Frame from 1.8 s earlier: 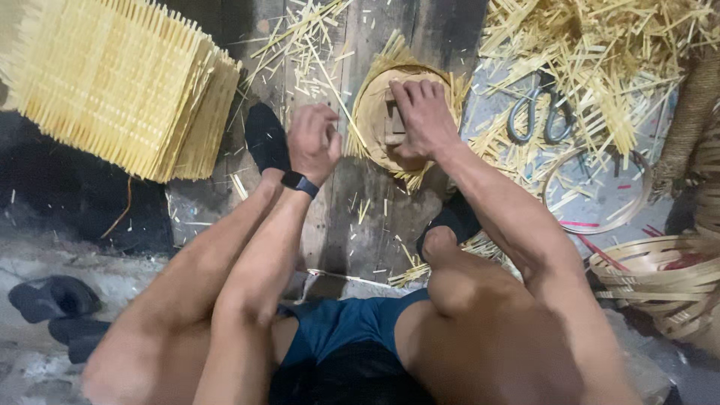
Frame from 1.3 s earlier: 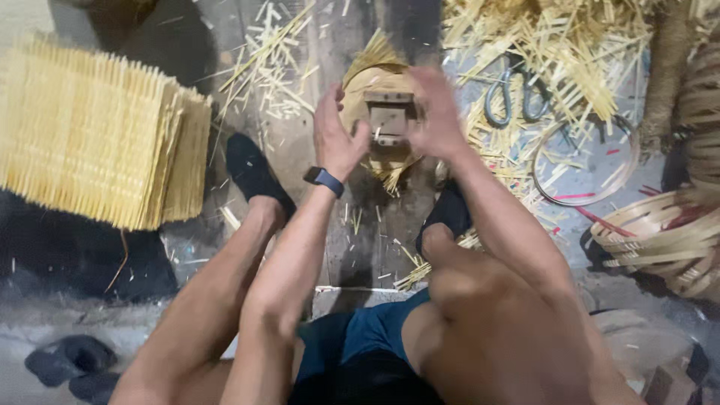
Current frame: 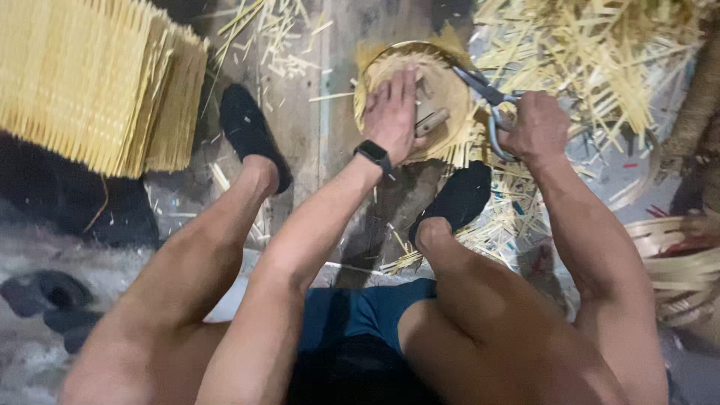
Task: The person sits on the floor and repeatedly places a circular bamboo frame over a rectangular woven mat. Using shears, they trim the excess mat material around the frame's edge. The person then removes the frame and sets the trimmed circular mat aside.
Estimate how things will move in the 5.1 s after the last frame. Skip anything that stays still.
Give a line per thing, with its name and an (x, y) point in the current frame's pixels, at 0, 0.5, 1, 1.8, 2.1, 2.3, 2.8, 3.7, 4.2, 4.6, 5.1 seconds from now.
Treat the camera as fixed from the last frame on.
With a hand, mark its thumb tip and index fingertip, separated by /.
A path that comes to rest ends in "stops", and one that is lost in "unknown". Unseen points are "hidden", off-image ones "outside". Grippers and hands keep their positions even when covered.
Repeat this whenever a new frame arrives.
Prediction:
metal shears: (495, 99) (483, 95) (478, 80) (487, 116) (480, 93) (481, 97) (480, 94) (500, 109) (485, 95) (489, 98) (472, 95)
round wooden mold with block handle: (419, 106) (418, 113) (407, 102) (401, 109) (402, 107) (412, 115) (409, 117) (408, 118) (404, 116) (411, 124) (401, 129)
circular bamboo frame with woven mat: (416, 97) (413, 105) (407, 96) (398, 102) (399, 103) (408, 109) (404, 112) (402, 115) (401, 114) (408, 121) (399, 123)
left hand: (420, 143)/(405, 65) (405, 133)/(429, 73) (470, 182)/(506, 172) (433, 132)/(413, 76) (411, 125)/(420, 76) (405, 122)/(421, 78) (407, 127)/(432, 89) (403, 156)/(419, 85) (419, 153)/(403, 84) (402, 149)/(429, 97) (382, 153)/(436, 113)
right hand: (491, 120)/(525, 111) (487, 113)/(524, 110) (499, 100)/(522, 89) (489, 132)/(512, 124) (498, 110)/(516, 108) (486, 112)/(518, 110) (489, 110)/(516, 91) (498, 120)/(526, 104) (496, 112)/(516, 101) (487, 101)/(514, 88) (476, 110)/(500, 86)

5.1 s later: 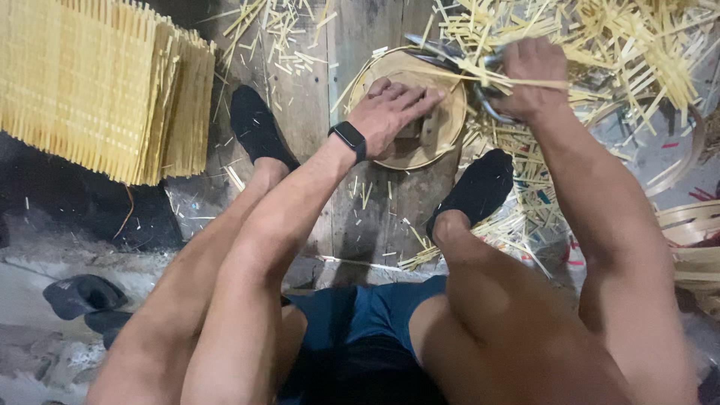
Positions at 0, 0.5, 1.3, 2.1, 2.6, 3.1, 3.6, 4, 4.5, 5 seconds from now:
metal shears: (478, 74) (570, 74) (561, 68) stops
round wooden mold with block handle: (407, 115) (408, 118) (408, 118) (415, 104) (418, 93) (442, 112) (488, 115) (450, 29) (447, 79) (395, 54)
circular bamboo frame with woven mat: (405, 108) (404, 108) (413, 114) (415, 101) (409, 75) (411, 85) outside hidden hidden hidden
left hand: (388, 140)/(441, 95) (396, 59)/(390, 35) (373, 51)/(371, 59) (383, 143)/(389, 140) (371, 127)/(371, 117) (380, 65)/(387, 51) (311, 9)/(287, 5) (433, 136)/(466, 127) (318, 77)/(336, 44) (169, 73)/(139, 68)
right hand: (489, 89)/(515, 61) (545, 108)/(607, 81) (461, 127)/(467, 128) (449, 137)/(452, 145) (466, 117)/(451, 116) (461, 120)/(448, 100) (522, 126)/(502, 94) (487, 81)/(470, 67) (494, 77)/(485, 84) (470, 106)/(459, 113)

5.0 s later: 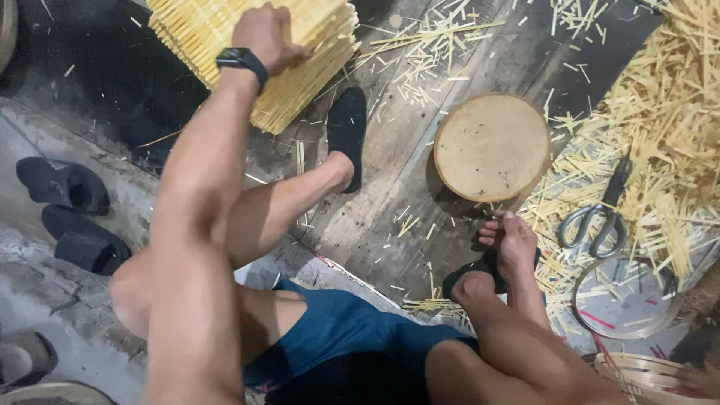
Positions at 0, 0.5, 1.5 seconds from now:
left hand: (304, 52)/(283, 33) (298, 77)/(272, 30) (271, 54)/(263, 30)

